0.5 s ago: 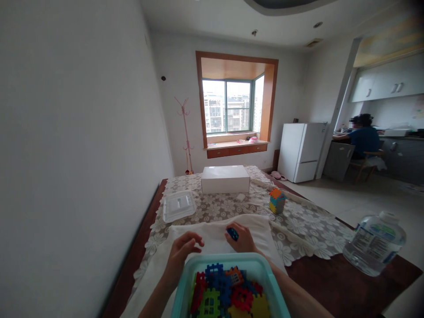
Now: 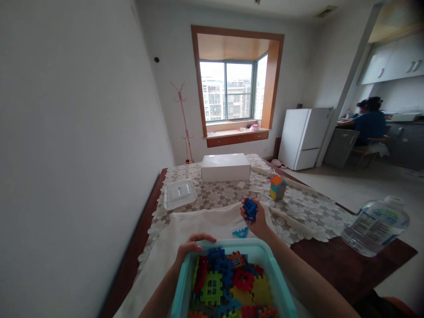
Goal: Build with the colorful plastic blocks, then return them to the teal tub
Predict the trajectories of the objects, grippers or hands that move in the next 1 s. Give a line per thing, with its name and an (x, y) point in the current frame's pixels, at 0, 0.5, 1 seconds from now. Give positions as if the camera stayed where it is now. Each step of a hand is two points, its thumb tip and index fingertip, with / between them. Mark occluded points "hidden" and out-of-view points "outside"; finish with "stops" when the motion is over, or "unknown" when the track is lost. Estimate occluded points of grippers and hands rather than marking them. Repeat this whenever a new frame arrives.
bunch of dark blue blocks: (250, 209) (212, 276) (212, 276)
right hand: (251, 198)/(247, 200) (269, 237)/(232, 250) (239, 236)/(236, 231)

